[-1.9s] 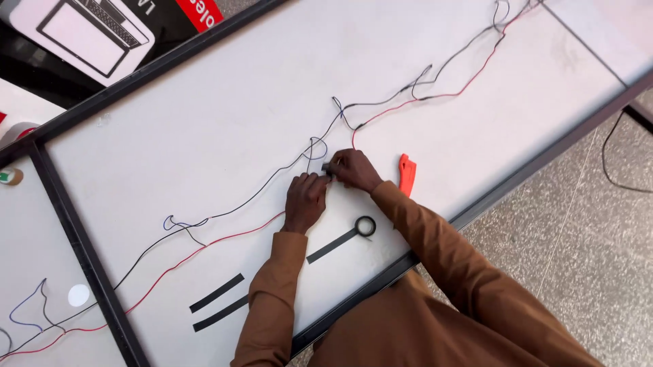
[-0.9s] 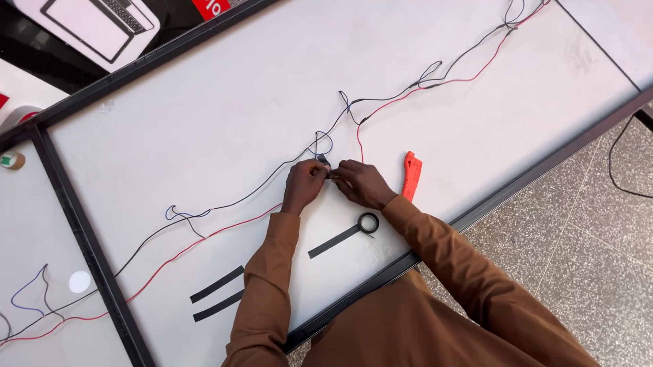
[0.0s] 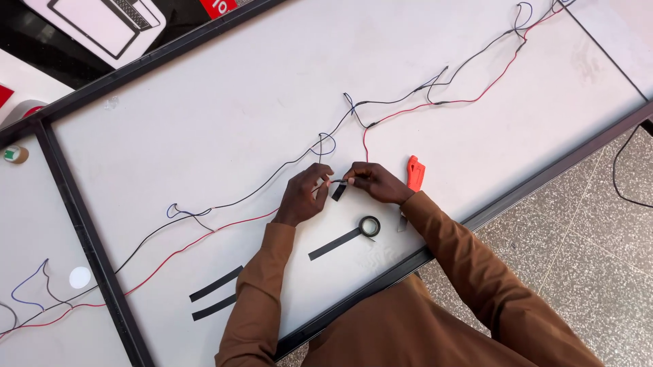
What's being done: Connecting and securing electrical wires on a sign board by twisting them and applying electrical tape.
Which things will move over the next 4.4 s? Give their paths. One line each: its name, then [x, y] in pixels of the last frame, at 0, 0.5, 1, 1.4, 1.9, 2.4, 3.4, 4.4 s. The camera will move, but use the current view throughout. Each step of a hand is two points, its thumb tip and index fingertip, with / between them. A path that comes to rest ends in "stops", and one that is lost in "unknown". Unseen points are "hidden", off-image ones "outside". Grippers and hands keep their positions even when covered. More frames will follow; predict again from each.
black tape strip: [339, 191] [341, 184] [331, 170] [335, 187] [331, 180] [332, 173] [329, 185] [339, 183]
left hand: [328, 182]/[332, 177] [335, 179]/[342, 178] [331, 168]/[335, 170] [320, 185]/[328, 164] [332, 177]/[335, 177] [332, 174]/[338, 170] [330, 180]/[333, 182] [336, 181]/[335, 178]
right hand: [349, 180]/[343, 183] [347, 177]/[342, 182] [337, 183]/[337, 178] [340, 185]/[338, 191] [343, 184]/[343, 189] [339, 182]/[340, 179] [334, 183]/[336, 187] [346, 187]/[340, 158]

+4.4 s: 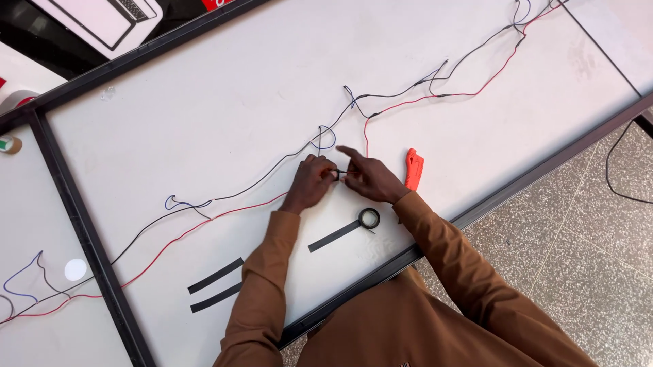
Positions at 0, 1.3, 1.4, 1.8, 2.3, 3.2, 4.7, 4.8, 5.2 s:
red and black wire harness: [336, 170] [336, 167] [335, 174] [336, 173] [336, 172] [312, 173] stops
black electrical tape roll: [368, 218] [368, 218] [368, 218] [368, 218] [368, 218] [386, 190] stops
left hand: [336, 173]/[335, 170] [335, 174]/[336, 173] [332, 185]/[334, 177] [332, 176]/[336, 178] [336, 177]/[337, 179] [344, 220]/[346, 217] [341, 229]/[343, 234] [333, 230]/[335, 233] [327, 222]/[329, 225]
right hand: [346, 178]/[341, 149] [347, 172]/[342, 171] [346, 176]/[342, 178] [344, 177]/[346, 181] [345, 177]/[345, 176] [390, 184]/[380, 172] [354, 213]/[337, 211] [346, 210]/[328, 210] [328, 223]/[320, 227]

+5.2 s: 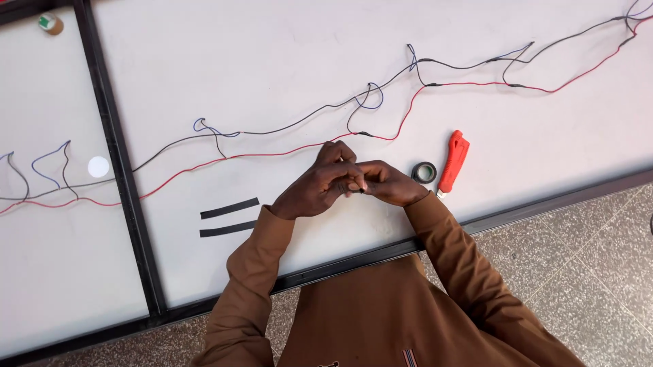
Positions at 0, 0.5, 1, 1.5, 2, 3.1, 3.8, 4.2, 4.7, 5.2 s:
red and black wire harness: [351, 131] [371, 97] [373, 92] [364, 83] [361, 92] [368, 95] [370, 96] [367, 103] [371, 88] [368, 89]
black tape strip: [360, 190] [399, 151] [387, 113] [389, 70] [371, 113] hidden [373, 88] [369, 94] [368, 90] [382, 96]
left hand: [359, 183]/[359, 188] [373, 111]/[367, 88] [367, 97]/[362, 98] [354, 86]/[355, 80] [358, 93]/[359, 77] [359, 106]/[372, 101] [366, 104]/[370, 99] [363, 112]/[368, 107] [359, 92]/[369, 92] [355, 92]/[366, 92]
right hand: [357, 186]/[347, 188] [412, 133]/[407, 131] [391, 96]/[385, 97] [391, 62]/[385, 64] [369, 90]/[365, 91] [376, 85]/[373, 97] [362, 83]/[359, 88] [375, 56]/[368, 83] [375, 75]/[370, 60] [371, 85]/[367, 82]

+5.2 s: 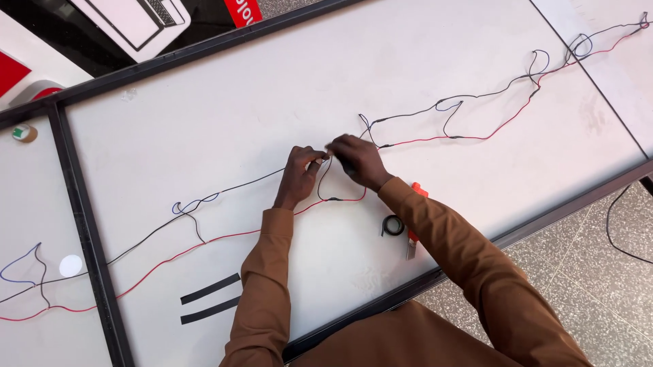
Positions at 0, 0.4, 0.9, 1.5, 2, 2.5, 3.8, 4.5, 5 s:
red and black wire harness: [330, 156] [327, 164] [331, 165] [327, 156] [332, 161] [333, 165] [336, 172] [332, 167] [334, 176]
black tape strip: [343, 162] [333, 157] [333, 158] [341, 166] [335, 153] [337, 162] [344, 174] [331, 159] [339, 176]
left hand: [319, 161]/[328, 159] [329, 171]/[325, 158] [328, 169]/[331, 166] [324, 157]/[330, 157] [336, 167]/[332, 159] [330, 167]/[337, 171] [335, 181]/[338, 173] [330, 160]/[335, 170] [328, 172]/[333, 159]
right hand: [331, 154]/[327, 152] [335, 152]/[331, 154] [346, 167]/[330, 133] [341, 155]/[328, 154] [336, 153]/[330, 155] [348, 165]/[329, 136] [343, 157]/[330, 134] [343, 170]/[340, 168] [339, 170]/[340, 176]

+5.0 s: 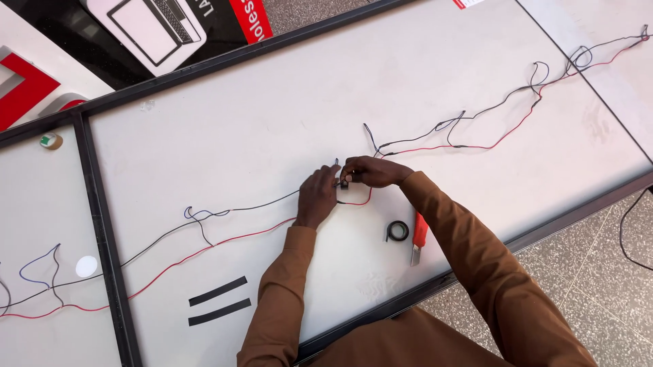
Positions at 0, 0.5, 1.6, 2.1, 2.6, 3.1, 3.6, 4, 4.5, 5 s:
left hand: [334, 180]/[339, 168] [335, 178]/[338, 179] [338, 191]/[344, 185] [336, 182]/[337, 188] [326, 195]/[325, 164] [332, 190]/[340, 185] [334, 184]/[333, 191] [330, 187]/[336, 189] [332, 185]/[339, 185] [341, 183]/[342, 181]
right hand: [345, 178]/[346, 184] [345, 180]/[342, 182] [350, 183]/[353, 194] [353, 191]/[348, 189] [344, 187]/[341, 186] [345, 185]/[342, 188] [341, 192]/[341, 186] [344, 187]/[340, 186] [342, 180]/[340, 177] [345, 173]/[342, 175]

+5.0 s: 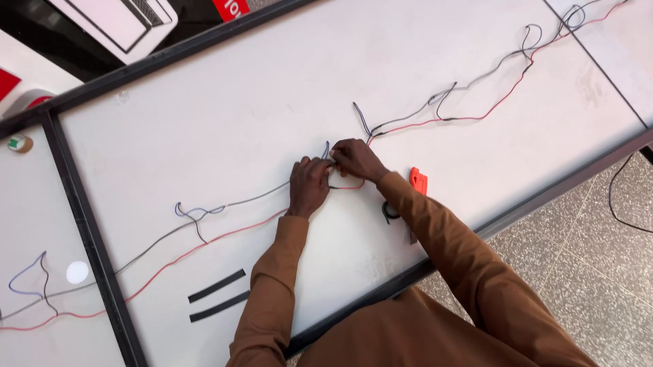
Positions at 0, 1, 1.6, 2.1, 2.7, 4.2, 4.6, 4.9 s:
red and black wire harness: [332, 163] [333, 168] [339, 172] [337, 172] [340, 179] [309, 202] stops
black tape strip: [332, 163] [333, 167] [339, 172] [336, 171] [340, 178] [320, 184] stops
black tape strip: [216, 286] [216, 286] [216, 286] [216, 286] [216, 286] [216, 286] [223, 320] [204, 357]
left hand: [330, 168]/[331, 165] [336, 172]/[333, 163] [336, 178]/[337, 176] [335, 172]/[338, 171] [338, 177]/[335, 182] [193, 312]/[191, 312] [180, 339]/[186, 341] [198, 351]/[194, 360]
right hand: [334, 157]/[332, 159] [335, 164]/[343, 171] [347, 170]/[341, 171] [343, 172]/[342, 171] [341, 177]/[340, 175] [250, 275]/[246, 272] [210, 306]/[197, 305] [194, 344]/[199, 356]

